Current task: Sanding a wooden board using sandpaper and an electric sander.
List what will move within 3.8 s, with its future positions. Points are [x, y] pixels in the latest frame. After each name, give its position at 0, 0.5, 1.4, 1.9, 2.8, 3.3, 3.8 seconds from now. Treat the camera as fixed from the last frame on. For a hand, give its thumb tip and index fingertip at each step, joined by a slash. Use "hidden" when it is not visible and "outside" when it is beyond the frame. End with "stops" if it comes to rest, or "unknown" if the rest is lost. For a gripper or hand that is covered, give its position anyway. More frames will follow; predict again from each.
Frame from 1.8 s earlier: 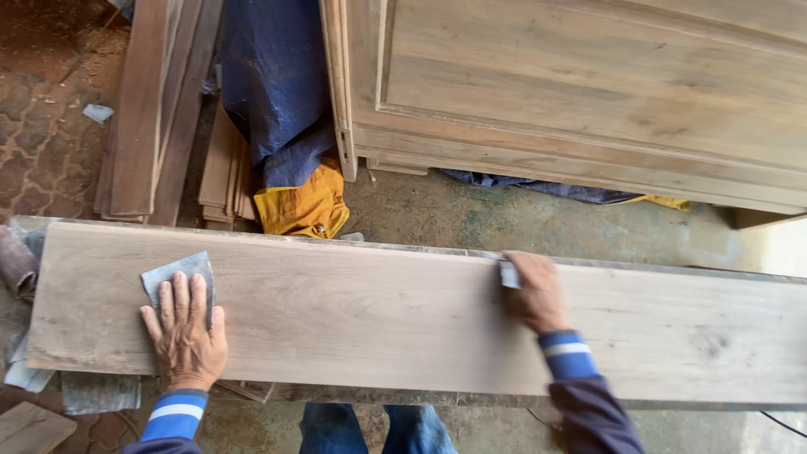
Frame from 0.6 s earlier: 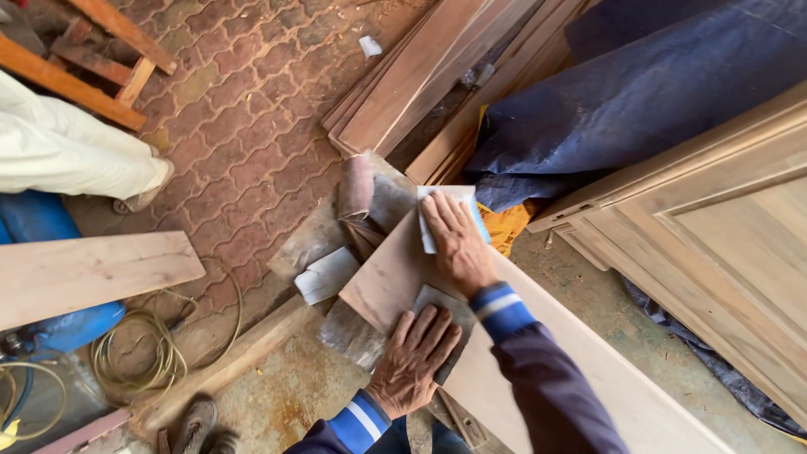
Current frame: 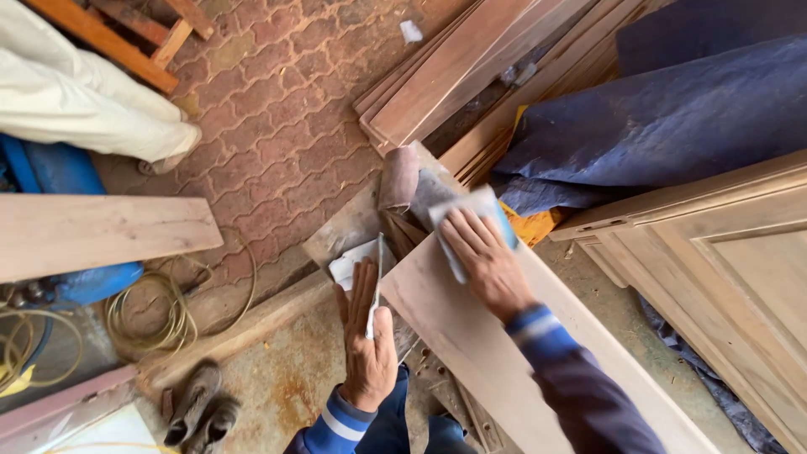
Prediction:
light grey sandpaper square: [376, 285] [341, 288] [359, 295] [360, 291] [408, 265] [413, 263] [504, 365]
curled grey-blue sandpaper: [472, 231] [407, 281] [575, 442] [414, 277] [618, 425] [530, 320] outside
left hand: [382, 310]/[368, 268] [349, 307]/[337, 268] [368, 314]/[355, 275] [370, 312]/[355, 272] [440, 300]/[428, 257] [444, 299]/[433, 257] [501, 391]/[529, 358]
right hand: [465, 256]/[447, 222] [399, 310]/[375, 275] outside/[548, 431] [399, 306]/[394, 260] [592, 429]/[609, 401] [515, 336]/[515, 295] outside/[644, 436]

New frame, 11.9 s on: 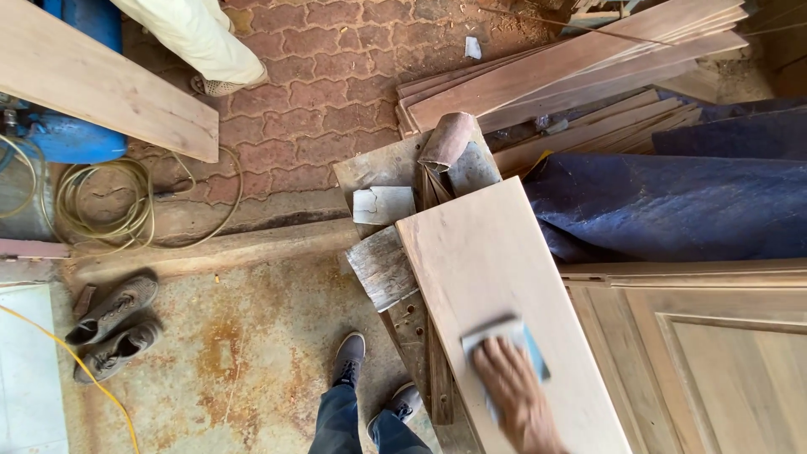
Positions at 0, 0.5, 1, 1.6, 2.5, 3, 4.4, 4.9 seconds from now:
light grey sandpaper square: hidden hidden outside [474, 204] [487, 213] [467, 226] [467, 216] [464, 219]
curled grey-blue sandpaper: [503, 359] [448, 278] [449, 298] outside [472, 411] [472, 302] [597, 438] [509, 322]
right hand: [489, 377]/[479, 355] [429, 302]/[421, 269] [424, 313]/[422, 282] outside [462, 426]/[487, 389] [448, 303]/[484, 280] [578, 423]/[613, 421] [484, 330]/[523, 303]

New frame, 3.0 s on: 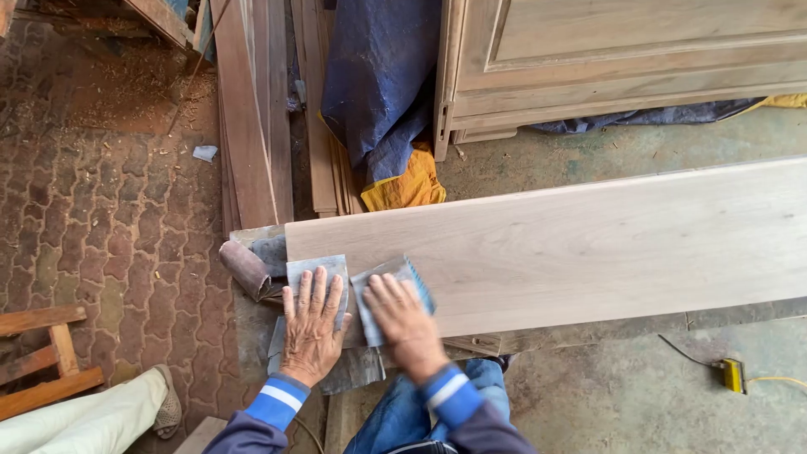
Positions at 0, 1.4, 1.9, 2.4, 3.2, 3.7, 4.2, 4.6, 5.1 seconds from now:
light grey sandpaper square: [318, 289] [307, 287] [309, 290] [308, 289] [301, 288] [302, 286] [418, 259] [382, 258] [379, 248]
curled grey-blue sandpaper: [392, 298] [553, 199] [418, 268] [375, 306] [518, 281] [425, 304] [556, 300] [592, 322] [629, 290]
left hand: [349, 317]/[336, 279] [338, 318]/[326, 278] [337, 318]/[327, 279] [338, 317]/[328, 280] [334, 317]/[323, 279] [335, 315]/[324, 278] [435, 296]/[444, 258] [400, 293]/[404, 255] [397, 286]/[401, 247]
right hand: [390, 319]/[371, 286] [538, 211]/[541, 180] [423, 290]/[400, 254] [393, 322]/[363, 286] [532, 304]/[507, 262] [442, 316]/[409, 290] [541, 302]/[549, 276] [563, 331]/[570, 309] [612, 284]/[623, 271]

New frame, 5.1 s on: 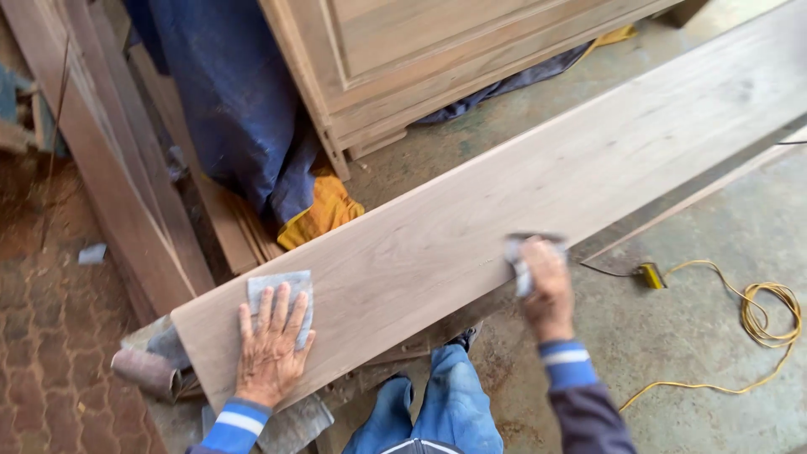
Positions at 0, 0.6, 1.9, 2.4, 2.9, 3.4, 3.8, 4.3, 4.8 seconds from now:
light grey sandpaper square: [280, 304] [399, 251] [477, 212] [474, 225] [468, 220] [444, 216] [445, 204] [442, 212] [450, 207]
curled grey-blue sandpaper: [535, 261] [598, 207] [695, 167] [650, 214] [687, 170] [690, 120] [544, 194] [614, 105] [744, 46]
left hand: [312, 334]/[302, 296] [427, 284]/[419, 242] [495, 247]/[499, 208] [491, 262]/[496, 221] [486, 255]/[488, 216] [467, 244]/[460, 206] [478, 230]/[459, 194] [474, 235]/[454, 201] [483, 230]/[465, 192]
right hand: [519, 261]/[523, 245] [583, 204]/[572, 203] [663, 175]/[673, 154] [628, 225]/[632, 206] [675, 177]/[678, 161] [668, 129]/[673, 108] [564, 199]/[535, 171] [619, 131]/[610, 90] [728, 54]/[728, 41]

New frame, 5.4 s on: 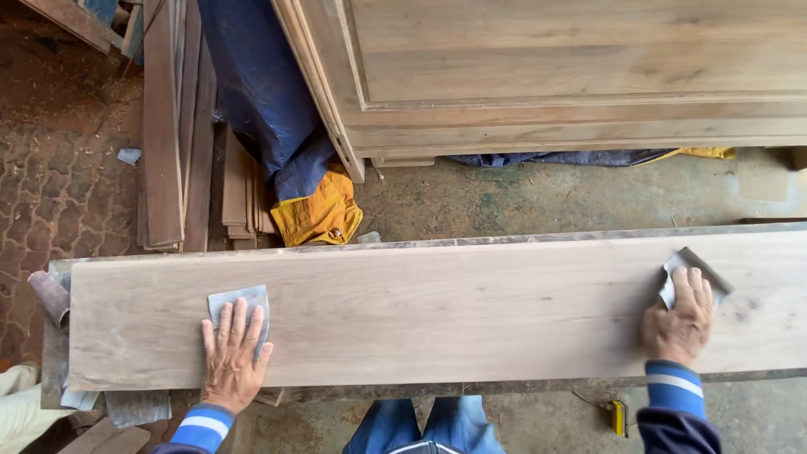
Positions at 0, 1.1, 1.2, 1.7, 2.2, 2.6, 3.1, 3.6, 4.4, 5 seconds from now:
light grey sandpaper square: [240, 317] [259, 294] [331, 281] [440, 275] [371, 288] [471, 283] [585, 278] [760, 270] [595, 272] [591, 275]
curled grey-blue sandpaper: [691, 280] [482, 303] [607, 302] [566, 326] [804, 290] [797, 300] [771, 308] outside [676, 282] [686, 227]
left hand: [270, 346]/[257, 308] [292, 323]/[273, 285] [365, 312]/[354, 271] [466, 310]/[463, 269] [396, 323]/[388, 287] [413, 254]/[417, 224] [587, 310]/[607, 287] [752, 307]/[789, 271] [603, 310]/[618, 271] [601, 313]/[616, 273]
right hand: [652, 286]/[661, 268] [475, 321]/[475, 290] [593, 318]/[596, 287] [563, 349]/[558, 305] [774, 280]/[769, 278] [768, 299]/[793, 284] [759, 315]/[762, 289] outside [675, 307]/[671, 268] [698, 243]/[685, 212]

